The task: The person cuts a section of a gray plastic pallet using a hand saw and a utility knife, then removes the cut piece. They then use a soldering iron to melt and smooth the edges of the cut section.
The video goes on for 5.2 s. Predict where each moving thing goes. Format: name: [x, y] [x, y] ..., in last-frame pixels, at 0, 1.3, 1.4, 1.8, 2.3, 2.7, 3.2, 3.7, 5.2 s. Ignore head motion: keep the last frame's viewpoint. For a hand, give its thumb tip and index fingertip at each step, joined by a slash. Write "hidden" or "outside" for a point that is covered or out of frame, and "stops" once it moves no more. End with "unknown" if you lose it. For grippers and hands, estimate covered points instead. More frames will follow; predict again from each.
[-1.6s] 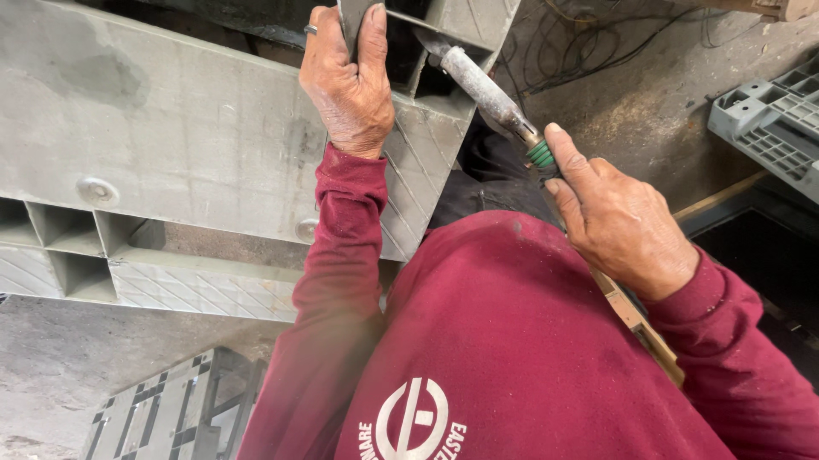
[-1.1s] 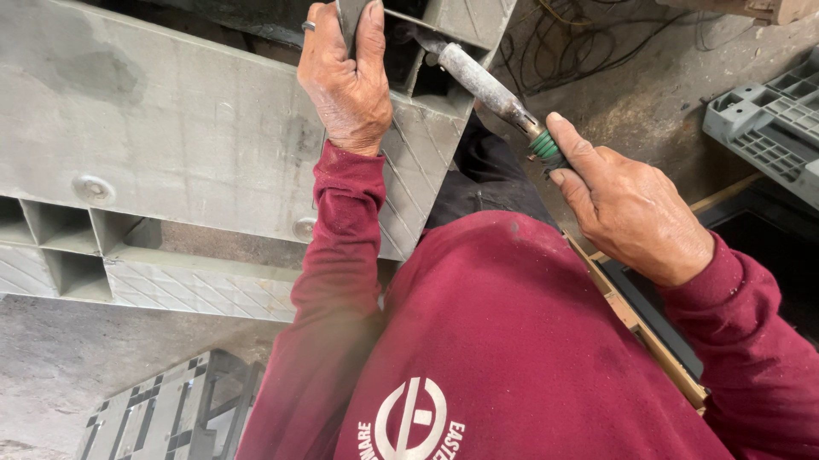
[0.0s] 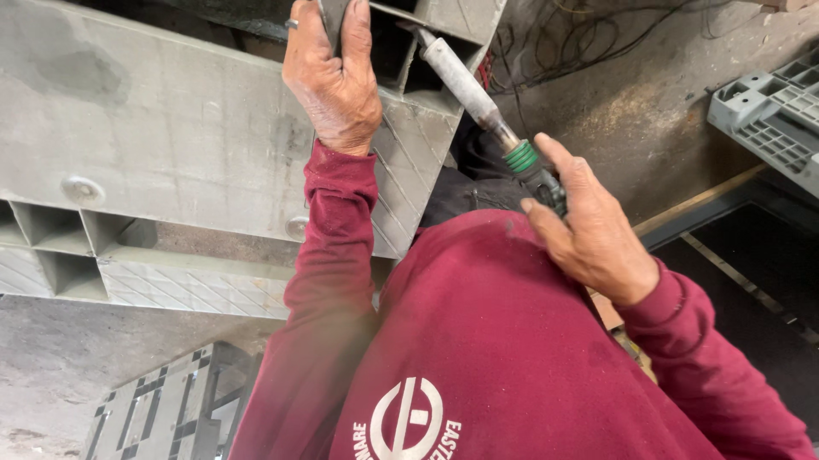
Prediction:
soldering iron with green collar: [505, 135] [527, 156] [530, 147] [530, 153] [528, 154] [534, 133] [535, 138] [537, 157] [537, 128]
flat gray plastic piece: [333, 18] [358, 10] [355, 10] [361, 7] [363, 7] [357, 4] [361, 7] [359, 23] [346, 40]
left hand: [357, 2]/outside outside outside outside outside outside outside [387, 7]/outside [367, 9]/[358, 24]
right hand: [530, 204]/[540, 139] [564, 209]/[561, 149] [565, 208]/[564, 146] [567, 206]/[565, 146] [568, 204]/[565, 142] [567, 201]/[566, 139] [567, 195]/[564, 135] [588, 206]/[572, 146] [595, 176]/[571, 113]

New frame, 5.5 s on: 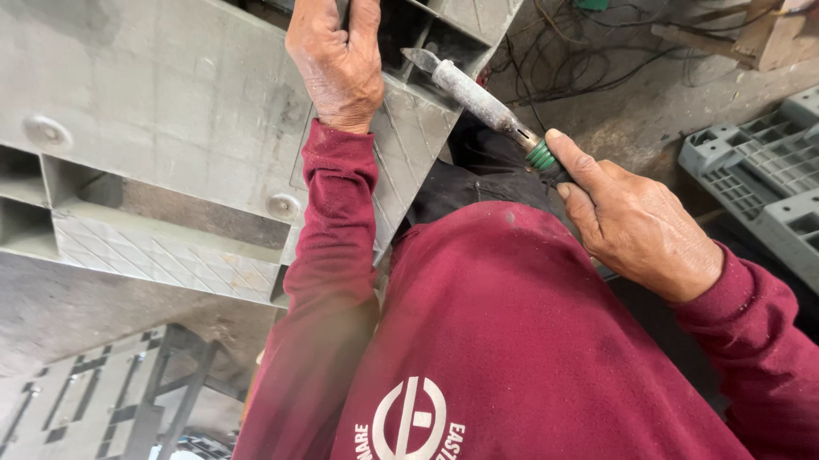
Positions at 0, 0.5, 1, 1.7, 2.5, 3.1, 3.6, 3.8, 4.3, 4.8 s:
soldering iron with green collar: [523, 137] [508, 135] [508, 126] [515, 138] [533, 17] outside [531, 82] [535, 78] [530, 79] [532, 85]
flat gray plastic piece: [342, 9] outside outside outside [295, 64] [310, 70] [301, 79] [305, 80] [307, 84] [302, 88]
left hand: outside outside outside outside [305, 37]/[285, 37] [316, 57]/[300, 58] [313, 71]/[302, 74] [317, 68]/[305, 74] [314, 69]/[290, 74] [310, 73]/[292, 77]
right hand: [563, 195]/[557, 129] [533, 195]/[540, 130] [530, 188]/[541, 126] [545, 196]/[548, 135] [636, 22]/outside outside [602, 54]/[569, 69] [605, 39]/[572, 68] [597, 41]/[564, 77] [595, 50]/[562, 78]

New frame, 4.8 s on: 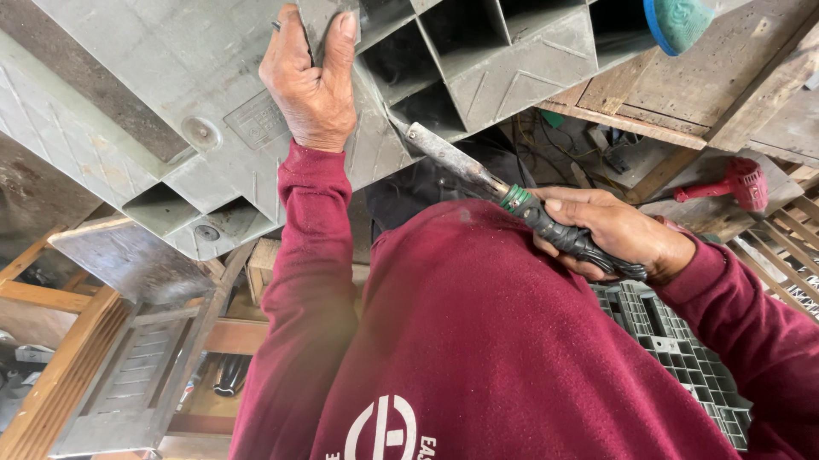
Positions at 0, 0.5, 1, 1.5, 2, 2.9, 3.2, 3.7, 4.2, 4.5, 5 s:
soldering iron with green collar: [496, 187] [494, 187] [495, 179] [504, 173] [514, 158] [521, 112] [517, 141] [463, 129] [449, 110] [445, 109] [486, 112]
flat gray plastic piece: [326, 20] [318, 20] [323, 20] [329, 3] [333, 11] outside outside outside outside outside outside
left hand: [349, 17]/outside [345, 10]/outside [353, 3]/outside outside outside outside outside outside outside outside outside
right hand: [555, 201]/[513, 197] [553, 203]/[510, 194] [551, 196]/[511, 197] [544, 232]/[542, 168] [541, 219]/[548, 156] [555, 179]/[556, 123] [516, 213]/[534, 164] [449, 208]/[484, 164] [434, 191]/[470, 144] [436, 188]/[469, 140] [460, 185]/[507, 140]

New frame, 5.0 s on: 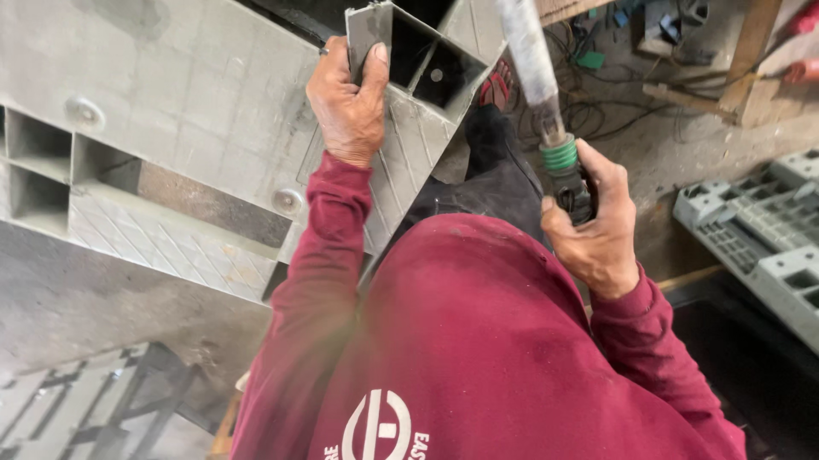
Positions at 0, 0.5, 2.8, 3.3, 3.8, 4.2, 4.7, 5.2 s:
soldering iron with green collar: [552, 128] [530, 28] hidden hidden hidden [542, 201] [535, 237] [540, 204]
flat gray plastic piece: [369, 34] [418, 51] [402, 56] [398, 56] [390, 67] [389, 148] [407, 138] [404, 139]
left hand: [383, 45]/[373, 50] [419, 66]/[396, 66] [410, 69]/[384, 72] [401, 80]/[385, 70] [397, 89]/[382, 86] [400, 156]/[392, 146] [413, 154]/[400, 137] [409, 150]/[391, 143]
right hand: [545, 199]/[580, 146] [505, 35]/[513, 30] unknown

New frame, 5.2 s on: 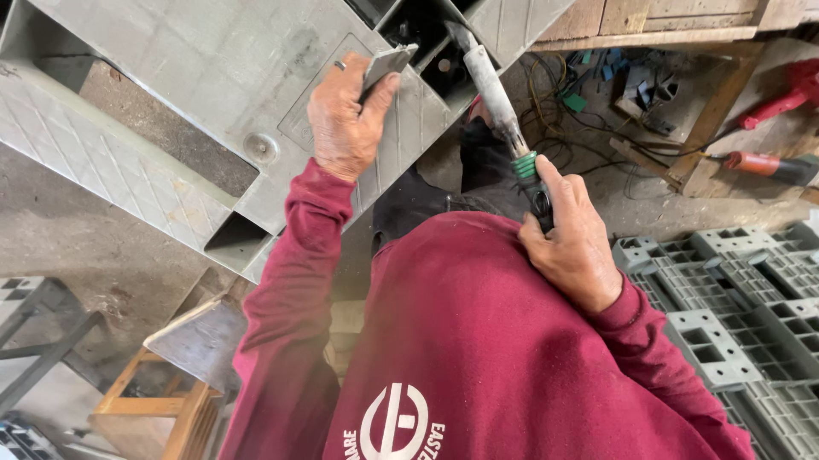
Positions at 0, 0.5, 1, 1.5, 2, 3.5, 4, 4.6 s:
soldering iron with green collar: [517, 144] [534, 159] [501, 179] stops
flat gray plastic piece: [389, 65] [392, 75] [408, 74] [407, 71] [403, 64] stops
left hand: [394, 77]/[374, 69] [403, 82]/[380, 75] [407, 92]/[385, 85] [408, 84]/[382, 81] [406, 78]/[378, 73] [409, 81]/[379, 73] stops
right hand: [527, 218]/[542, 157] [537, 220]/[555, 167] [541, 218]/[509, 202] [544, 211]/[511, 198] stops

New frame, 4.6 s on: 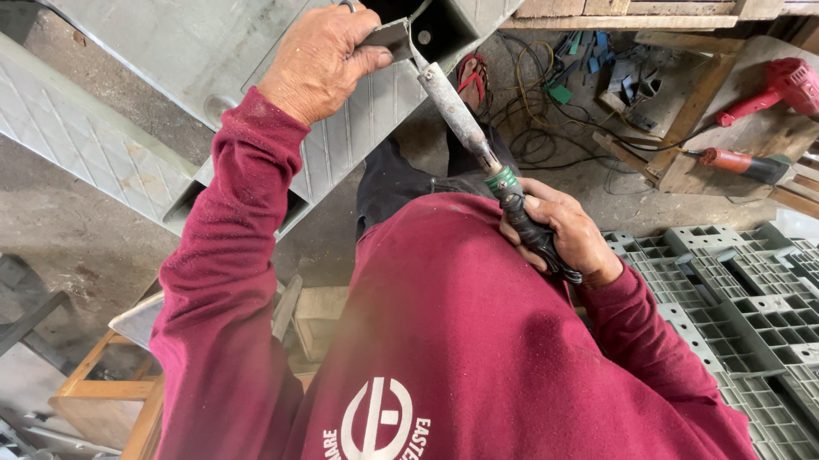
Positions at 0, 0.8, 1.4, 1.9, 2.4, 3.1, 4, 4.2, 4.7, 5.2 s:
soldering iron with green collar: [490, 162] [492, 161] [494, 160] [496, 160] [496, 160] [496, 160] [493, 162] [491, 160] [524, 157] [476, 160]
flat gray plastic piece: [388, 40] [392, 38] [395, 35] [394, 31] [390, 26] [393, 39] [393, 39] [385, 34] [351, 40] [306, 59]
left hand: [390, 58]/[365, 47] [395, 58]/[368, 48] [397, 53]/[368, 45] [395, 50]/[368, 41] [392, 45]/[373, 31] [396, 58]/[379, 43] [392, 56]/[373, 45] [390, 55]/[372, 42] [349, 58]/[361, 44] [283, 70]/[300, 78]
right hand: [532, 198]/[496, 184] [532, 199]/[498, 184] [536, 197]/[500, 184] [535, 196]/[502, 185] [537, 199]/[504, 182] [536, 198]/[504, 181] [532, 199]/[501, 182] [530, 195]/[498, 178] [540, 224]/[509, 185] [491, 209]/[494, 162]

